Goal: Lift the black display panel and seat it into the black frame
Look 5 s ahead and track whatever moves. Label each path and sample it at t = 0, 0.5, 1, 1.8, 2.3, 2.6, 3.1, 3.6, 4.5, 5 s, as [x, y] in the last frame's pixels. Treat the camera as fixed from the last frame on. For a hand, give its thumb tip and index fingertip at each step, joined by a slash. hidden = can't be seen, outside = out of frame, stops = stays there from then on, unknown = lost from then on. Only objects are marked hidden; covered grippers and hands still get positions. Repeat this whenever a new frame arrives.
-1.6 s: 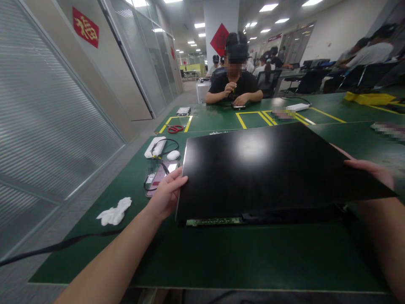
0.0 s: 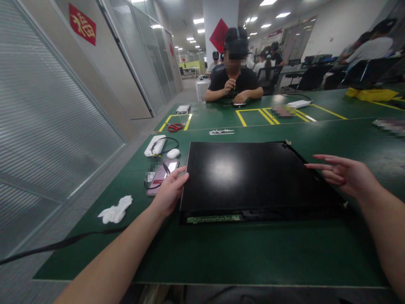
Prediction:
left hand: [192, 176]/[190, 167] [193, 178]/[193, 168] [195, 179]/[191, 168] [196, 181]/[193, 168] [196, 181]/[195, 169] [196, 182]/[196, 170] [198, 182]/[196, 169] [197, 186]/[194, 173] [196, 188]/[196, 177] [196, 187]/[195, 170]
right hand: [323, 161]/[316, 157] [323, 161]/[316, 159] [307, 168]/[307, 166] stops

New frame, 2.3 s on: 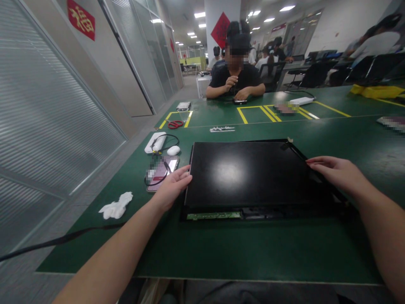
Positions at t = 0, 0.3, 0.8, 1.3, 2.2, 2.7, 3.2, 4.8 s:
left hand: [196, 178]/[195, 166] [196, 179]/[196, 167] [198, 179]/[196, 166] [197, 183]/[194, 170] [196, 185]/[197, 174] [196, 184]/[195, 167] [202, 200]/[207, 181] [192, 182]/[197, 174]

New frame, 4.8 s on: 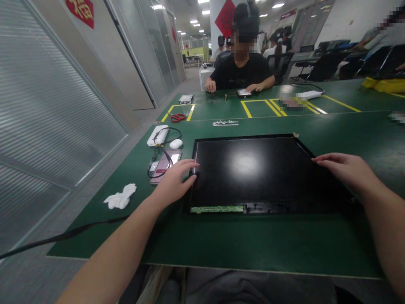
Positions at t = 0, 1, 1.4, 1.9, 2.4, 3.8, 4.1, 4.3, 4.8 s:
left hand: [195, 176]/[200, 167] [192, 177]/[196, 170] [192, 176]/[197, 170] [193, 177]/[197, 170] [192, 176]/[196, 167] [191, 177]/[196, 167] [192, 177]/[197, 167] [191, 176]/[197, 165] [192, 169]/[193, 156]
right hand: [319, 162]/[316, 163] [320, 160]/[317, 160] [333, 153]/[327, 151] [334, 155]/[333, 153] [322, 165]/[322, 162] [324, 171]/[312, 164] unknown

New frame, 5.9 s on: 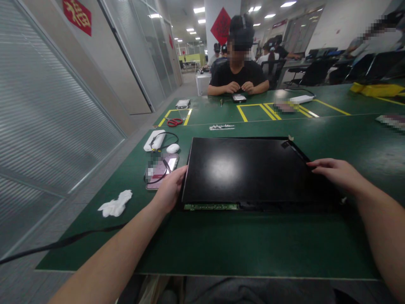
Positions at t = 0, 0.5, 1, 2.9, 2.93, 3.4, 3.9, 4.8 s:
black display panel: [251, 169] [251, 169] [250, 164] [328, 144] [330, 144] hidden hidden [350, 145]
left hand: [194, 171]/[197, 166] [203, 184]/[199, 167] [201, 184]/[196, 161] [196, 181]/[196, 170] [196, 181]/[197, 171] [198, 186]/[200, 177] [198, 188]/[201, 179] [200, 191]/[203, 181]

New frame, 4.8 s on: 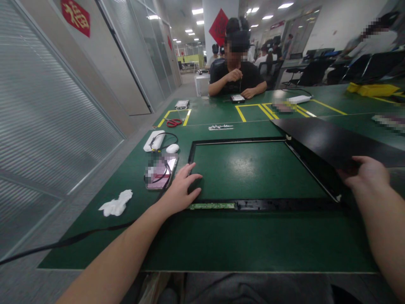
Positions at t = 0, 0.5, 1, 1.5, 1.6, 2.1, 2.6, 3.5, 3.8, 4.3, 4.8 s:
black display panel: [345, 144] [343, 143] [340, 141] [336, 140] [324, 138] [271, 158] [243, 165] [248, 168] [248, 167] stops
left hand: [199, 189]/[203, 179] [201, 191]/[200, 175] [203, 190]/[199, 173] [202, 186]/[200, 170] [201, 184]/[199, 169] [187, 167]/[187, 161] [183, 168]/[182, 154] [192, 170]/[183, 164] [193, 170]/[184, 164] [192, 170]/[184, 164] [195, 174]/[187, 164]

